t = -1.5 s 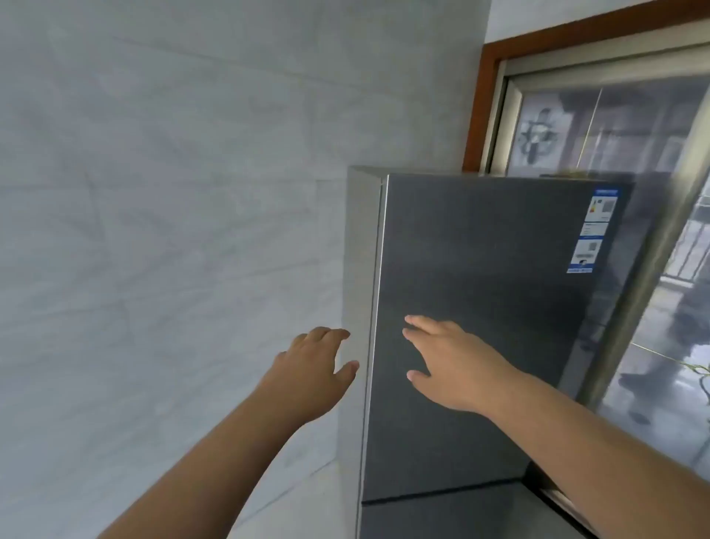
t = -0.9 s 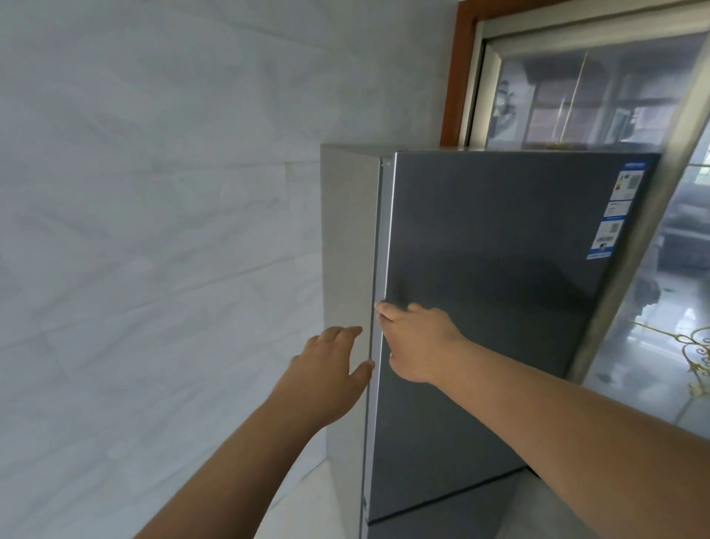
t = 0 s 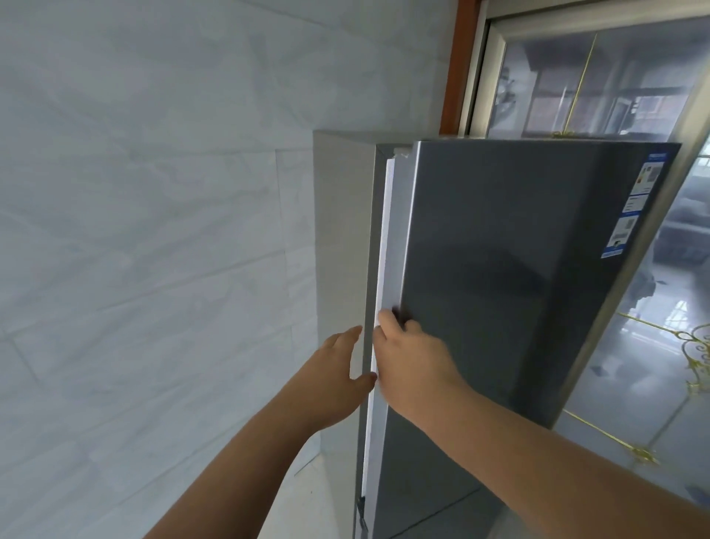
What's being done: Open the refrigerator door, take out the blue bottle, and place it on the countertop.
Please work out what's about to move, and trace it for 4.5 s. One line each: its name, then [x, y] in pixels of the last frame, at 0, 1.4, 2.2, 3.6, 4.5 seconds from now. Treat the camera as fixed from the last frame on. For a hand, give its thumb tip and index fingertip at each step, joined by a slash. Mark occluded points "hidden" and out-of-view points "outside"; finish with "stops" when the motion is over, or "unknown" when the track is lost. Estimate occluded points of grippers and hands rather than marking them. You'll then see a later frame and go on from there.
gray refrigerator door: [516, 322] outside stops
blue plastic bottle: hidden [405, 264] [405, 264] [423, 265] [538, 344]
left hand: [381, 369]/[364, 322] outside [597, 400]/[591, 363] [436, 270]/[410, 251] [532, 352]/[538, 308]
right hand: [383, 365]/[376, 319] outside [679, 460]/[665, 430] [473, 306]/[468, 302] [563, 346]/[523, 346]

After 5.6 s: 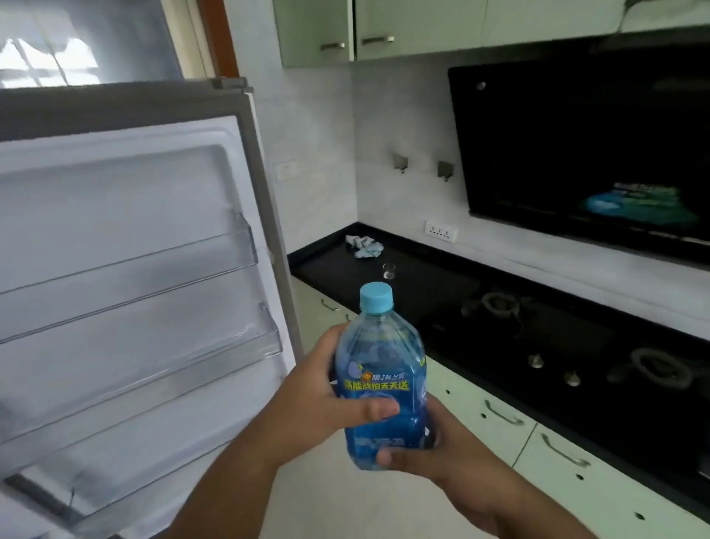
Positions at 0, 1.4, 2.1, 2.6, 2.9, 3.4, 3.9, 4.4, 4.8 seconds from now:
blue plastic bottle: [382, 383] outside hidden outside outside outside outside outside outside
left hand: [392, 402]/[372, 336] outside unknown
right hand: [374, 463]/[380, 396] outside outside outside outside outside outside outside outside

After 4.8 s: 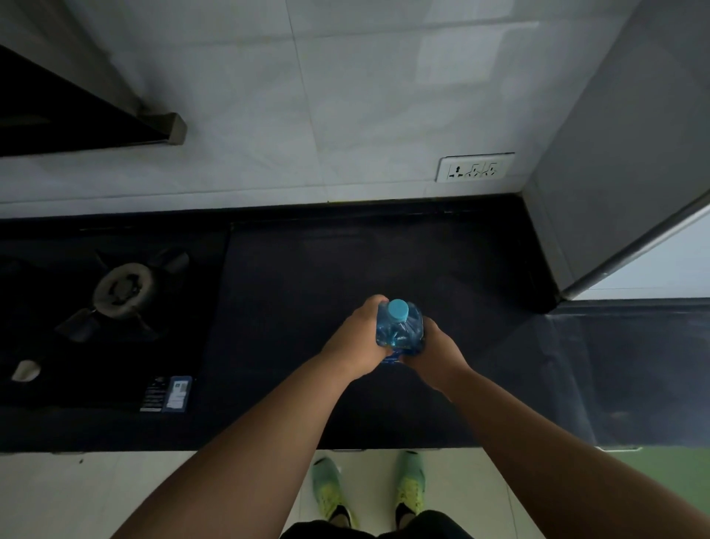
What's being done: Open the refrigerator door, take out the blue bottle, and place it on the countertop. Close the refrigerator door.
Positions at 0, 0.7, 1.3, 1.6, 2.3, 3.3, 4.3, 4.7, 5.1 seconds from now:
left hand: [390, 347]/[387, 301] [388, 349]/[380, 290] [344, 332]/[321, 288] [136, 430]/[101, 385] unknown
right hand: [400, 356]/[413, 321] [415, 348]/[416, 330] [392, 311]/[389, 268] [235, 381]/[221, 322] unknown

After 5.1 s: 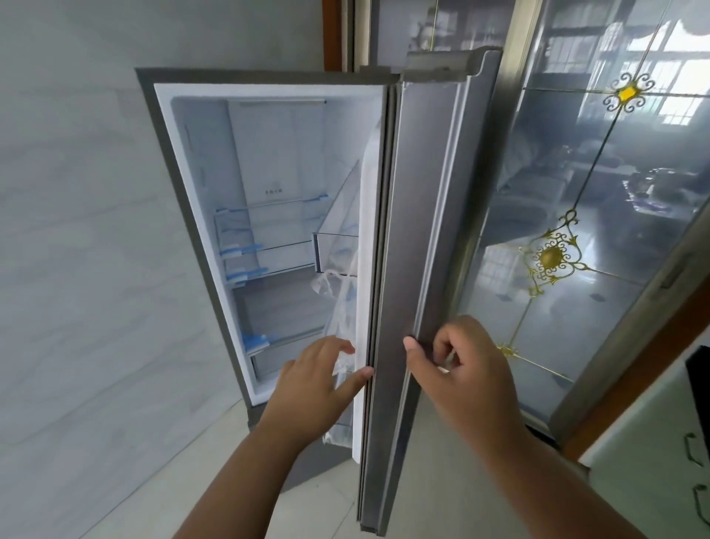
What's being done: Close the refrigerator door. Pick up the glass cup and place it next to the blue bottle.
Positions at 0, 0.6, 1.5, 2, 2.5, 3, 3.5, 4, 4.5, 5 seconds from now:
gray refrigerator door: [410, 272] [337, 255] [310, 215] [308, 208] [270, 191] [270, 191] hidden hidden hidden hidden
left hand: [370, 365]/[355, 348] [289, 345]/[269, 335] [198, 274]/[189, 270] [195, 265]/[186, 260] [236, 278]/[235, 257] [412, 347]/[428, 334] [645, 469]/[666, 455] outside outside outside
right hand: [412, 344]/[443, 362] [290, 324]/[298, 283] [264, 278]/[264, 238] [261, 272]/[259, 236] [275, 282]/[289, 257] [457, 404]/[485, 393] outside outside outside outside

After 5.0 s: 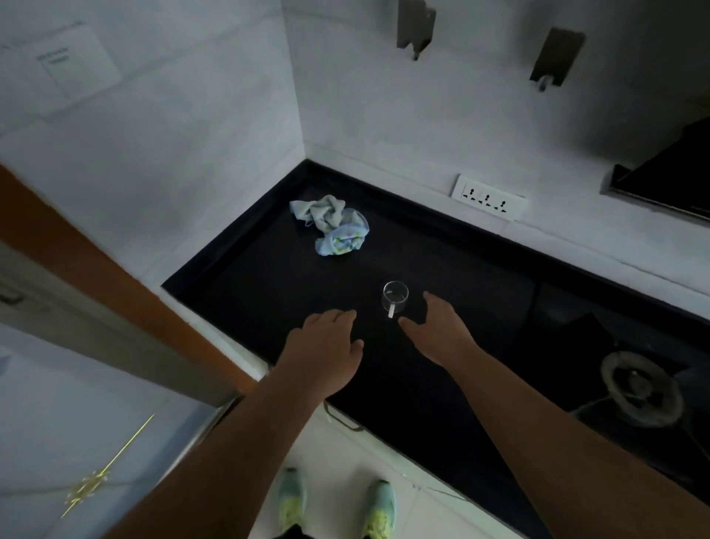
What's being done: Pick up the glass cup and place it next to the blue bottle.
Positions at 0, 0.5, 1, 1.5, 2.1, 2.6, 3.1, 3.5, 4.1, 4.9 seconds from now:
small glass cup: [395, 298] [392, 293] [391, 297] [417, 288] [605, 457] outside hidden hidden hidden hidden
left hand: [361, 336]/[353, 304] [363, 311]/[360, 288] [365, 296]/[362, 282] [404, 267]/[422, 283] [618, 452]/[644, 462] outside unknown
right hand: [401, 320]/[429, 291] [377, 305]/[407, 278] [384, 307]/[400, 285] [400, 297]/[422, 268] [567, 458]/[639, 441] outside unknown

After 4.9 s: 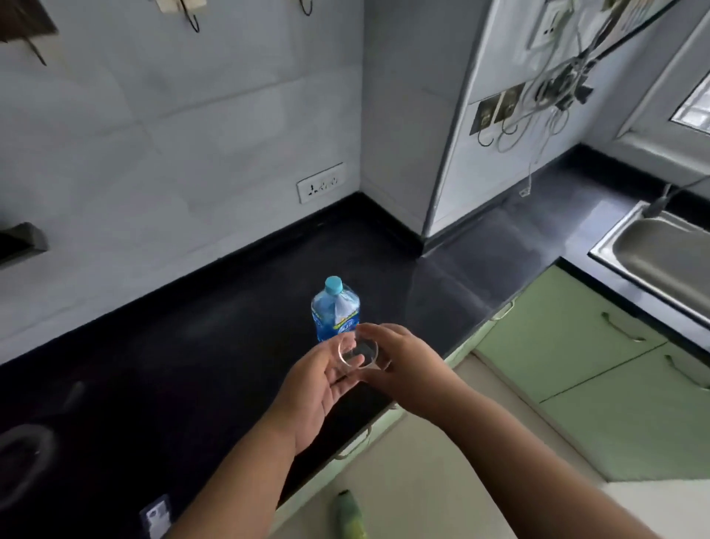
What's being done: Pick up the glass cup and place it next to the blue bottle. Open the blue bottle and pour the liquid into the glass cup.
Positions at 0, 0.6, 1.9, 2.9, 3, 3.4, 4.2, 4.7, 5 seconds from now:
blue plastic bottle: [335, 312] [335, 312] [335, 312] [330, 292] [325, 274] [306, 215] [311, 221] [289, 217] [270, 196]
small glass cup: [357, 352] [303, 347] [298, 346] [306, 349] stops
left hand: [346, 347]/[358, 338] [318, 367]/[304, 339] [309, 350]/[277, 322] [348, 292]/[319, 262] [344, 275]/[311, 240] [337, 206]/[294, 146] [352, 196]/[296, 151] [324, 211]/[288, 145] [313, 189]/[259, 124]
right hand: [356, 369]/[355, 321] [313, 356]/[293, 327] [305, 350]/[299, 355] [323, 248]/[323, 239] [314, 222]/[320, 214] [283, 96]/[346, 134] [276, 73]/[339, 107] [247, 89]/[318, 95] [238, 66]/[317, 92]

